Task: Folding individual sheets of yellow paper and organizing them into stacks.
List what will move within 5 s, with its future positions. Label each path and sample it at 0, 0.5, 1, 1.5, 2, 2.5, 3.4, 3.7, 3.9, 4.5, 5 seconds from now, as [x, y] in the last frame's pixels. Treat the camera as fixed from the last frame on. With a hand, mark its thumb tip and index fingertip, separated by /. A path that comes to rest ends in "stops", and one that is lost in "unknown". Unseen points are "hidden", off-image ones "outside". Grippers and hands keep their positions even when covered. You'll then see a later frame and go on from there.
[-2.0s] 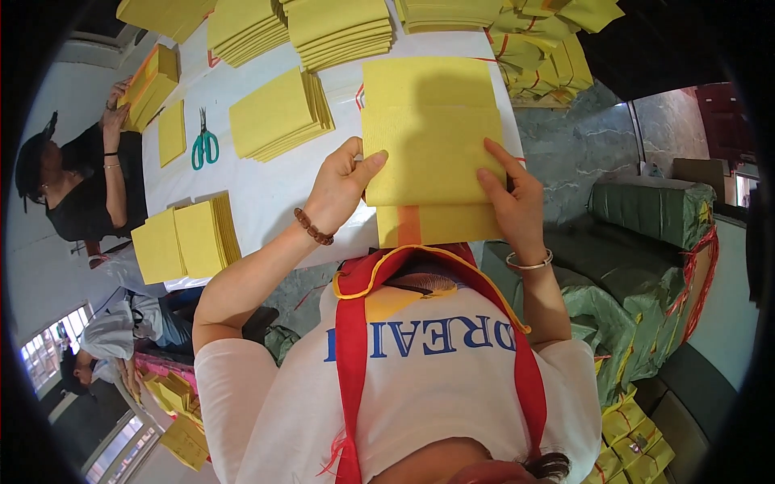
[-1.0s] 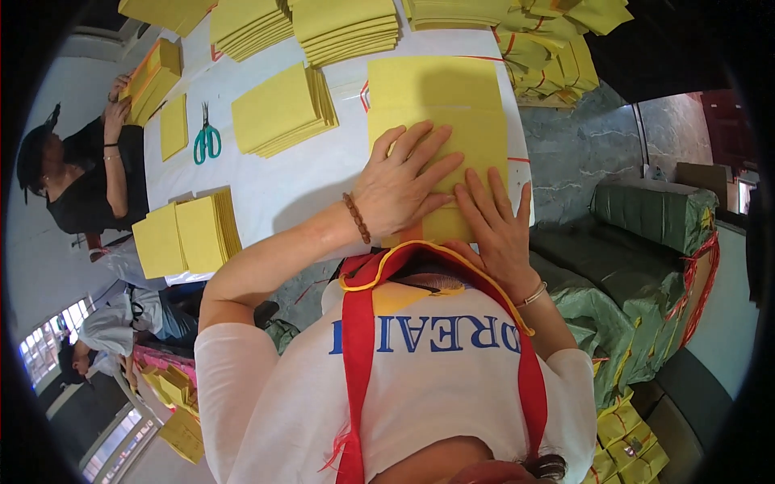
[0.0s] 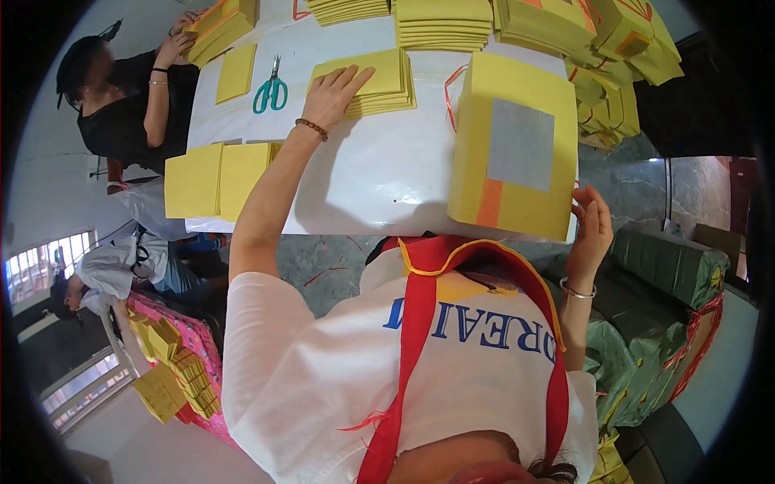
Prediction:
left hand: [345, 90]/[369, 66] [361, 108]/[372, 82] [377, 110]/[374, 85] [453, 170]/[468, 138] [468, 224]/[484, 203] [473, 204]/[473, 202] [471, 189]/[468, 192] [471, 185]/[495, 159] [462, 159]/[491, 148] [465, 161]/[466, 153] [468, 158]/[472, 147]
right hand: [594, 206]/[585, 187] [579, 211]/[579, 192] [578, 211]/[579, 193] [558, 206]/[557, 195] [557, 201]/[551, 196] [571, 201]/[551, 197] [558, 213]/[554, 194] [554, 197]/[556, 181] [558, 201]/[568, 181] [558, 193]/[561, 173] [552, 186]/[554, 162]

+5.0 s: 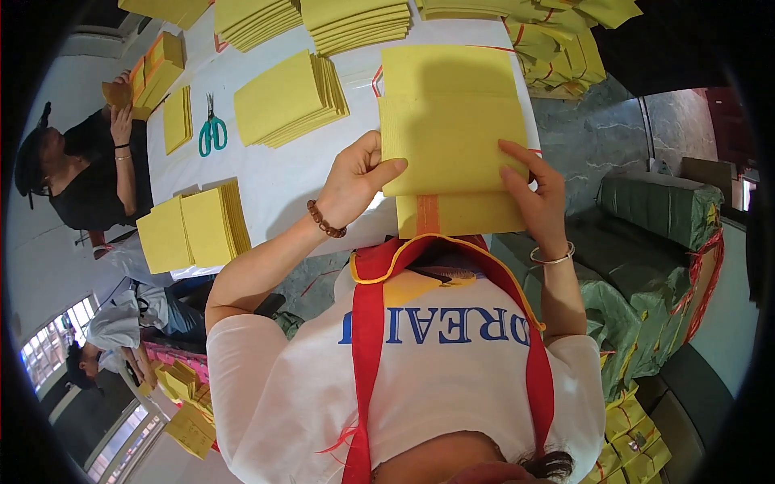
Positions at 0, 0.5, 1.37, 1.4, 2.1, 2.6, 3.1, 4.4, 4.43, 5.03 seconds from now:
yellow paper sheet with silver foil: [452, 145] [451, 142] [453, 147] [454, 148] [325, 79] [289, 95] [291, 95] [278, 94] stops
yellow paper sheet with silver foil: [460, 214] [460, 214] [460, 214] [460, 214] [460, 214] [460, 214] [460, 214] [452, 139] stops
left hand: [402, 163]/[407, 149] [393, 150]/[387, 135] [466, 206]/[478, 150] [464, 203]/[479, 148] [301, 113]/[320, 74] [285, 119]/[299, 88] [301, 133]/[305, 98] [418, 209]/[420, 204] [418, 208]/[420, 203] [416, 199]/[417, 192]
right hand: [502, 173]/[501, 145] [496, 161]/[496, 139] [467, 222]/[481, 178] [466, 221]/[481, 177] [556, 180]/[551, 158] [537, 179]/[532, 158] [532, 183]/[528, 162] [529, 175]/[509, 169] [529, 175]/[510, 169] [508, 194]/[508, 175]

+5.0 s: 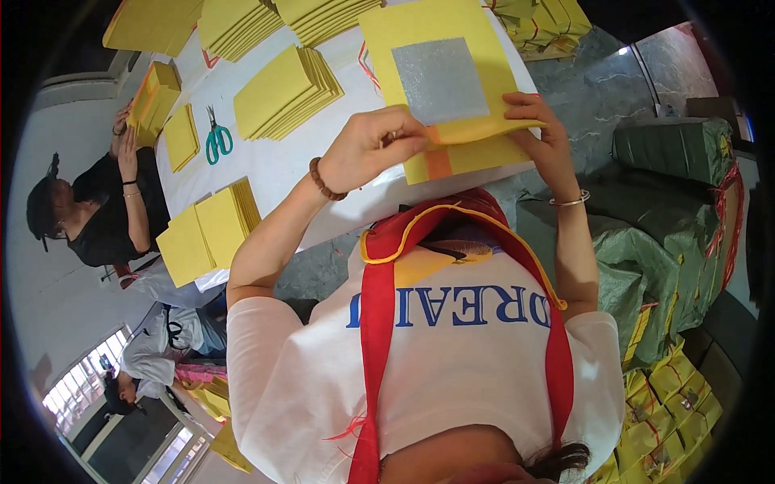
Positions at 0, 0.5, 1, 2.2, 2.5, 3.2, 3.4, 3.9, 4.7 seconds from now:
yellow paper sheet with silver foil: [440, 81] [453, 116] [453, 85] [448, 82] [446, 82] [448, 79] [352, 39] [274, 86] [277, 89]
left hand: [416, 149]/[417, 143] [390, 146]/[412, 125] [399, 115]/[403, 118] [454, 117]/[474, 80] [458, 126]/[469, 85] [452, 112]/[465, 74] [326, 76]/[330, 34] [274, 107]/[275, 80] [285, 124]/[278, 85]
right hand: [510, 131]/[506, 112] [509, 138]/[507, 114] [507, 104]/[509, 67] [492, 96]/[492, 73] [494, 102]/[508, 69] [544, 120]/[536, 77] [571, 110]/[562, 76] [530, 118]/[521, 101] [506, 128]/[499, 111]

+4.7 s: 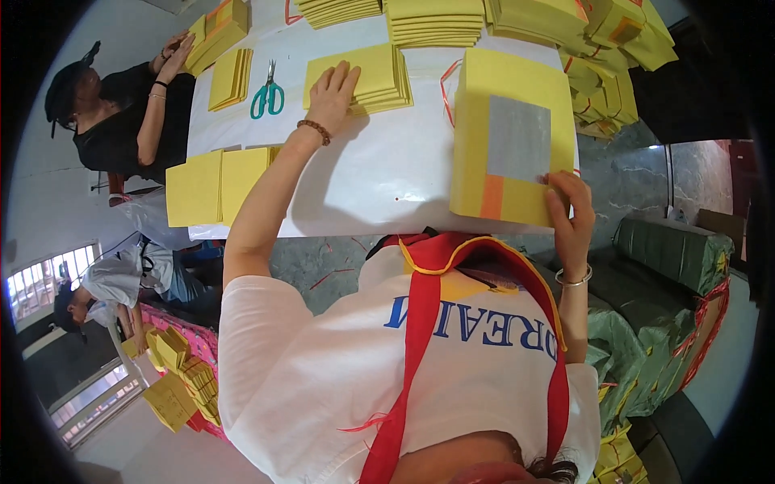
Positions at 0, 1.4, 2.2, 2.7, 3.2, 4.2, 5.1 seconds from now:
yellow paper sheet with silver foil: [518, 140] [521, 143] [522, 141] [521, 136] [518, 169] [518, 136] [520, 135]
left hand: [345, 107]/[356, 68] [481, 192]/[476, 186] [478, 182]/[473, 189] [483, 192]/[500, 165] [452, 190]/[482, 179] [475, 127]/[470, 124] [521, 168]/[537, 134]
right hand: [553, 195]/[553, 178] [560, 190]/[548, 176] [592, 215]/[559, 172] [550, 189]/[555, 172] [551, 210]/[554, 193] [553, 161]/[562, 138] [551, 166]/[566, 141]

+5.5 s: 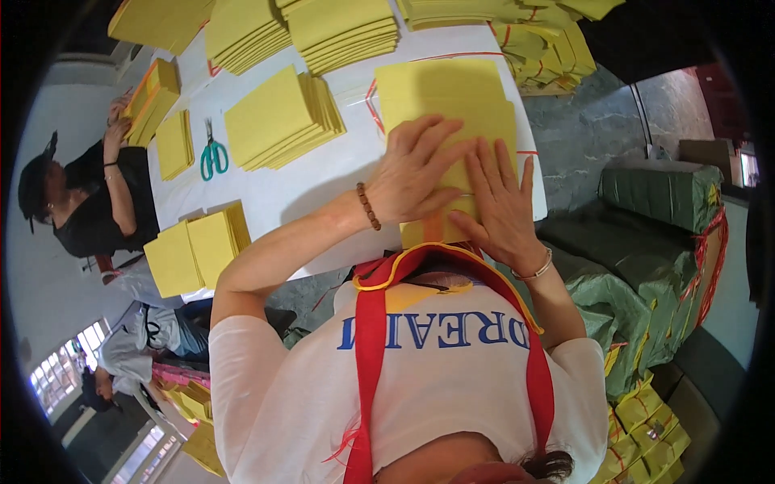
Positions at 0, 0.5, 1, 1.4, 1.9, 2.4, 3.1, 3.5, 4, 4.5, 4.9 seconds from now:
yellow paper sheet with silver foil: [453, 148] [453, 139] [270, 117] [284, 114] hidden hidden hidden hidden hidden hidden hidden
stack of folded yellow papers: [283, 120] [283, 120] [283, 120] [293, 121] [303, 119] [306, 116] [308, 163] [316, 169] [266, 99] [280, 68] [280, 66]
left hand: [455, 190]/[470, 142] [455, 171]/[469, 139] [266, 137]/[270, 111] [297, 145]/[295, 121] [265, 126]/[261, 133] [278, 123]/[291, 119] [291, 204]/[266, 152] [302, 200]/[276, 163] [231, 99]/[248, 94] [249, 62]/[264, 64] [255, 61]/[267, 62]
right hand: [452, 212]/[472, 152] [578, 150]/[549, 114] [535, 135]/[528, 111] [298, 102]/[315, 71] [312, 110]/[334, 77] [325, 104]/[343, 89] [318, 184]/[360, 117] [322, 198]/[355, 138] [282, 70]/[290, 73] [312, 51]/[312, 49] [277, 101]/[281, 64]

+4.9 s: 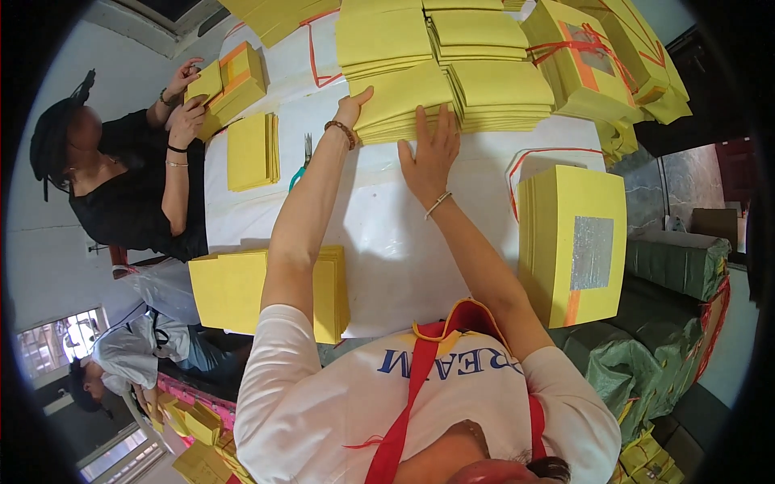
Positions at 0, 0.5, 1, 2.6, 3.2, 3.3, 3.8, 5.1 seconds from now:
left hand: [371, 88]/[377, 91] [366, 88]/[372, 97] [388, 117]/[389, 97] [382, 115]/[386, 102] [387, 128]/[387, 97] [386, 127]/[387, 97] [385, 125]/[386, 97] [393, 135]/[411, 99]
right hand: [402, 144]/[424, 107] [400, 150]/[410, 116] [413, 194]/[437, 161] [471, 301]/[470, 285] stops

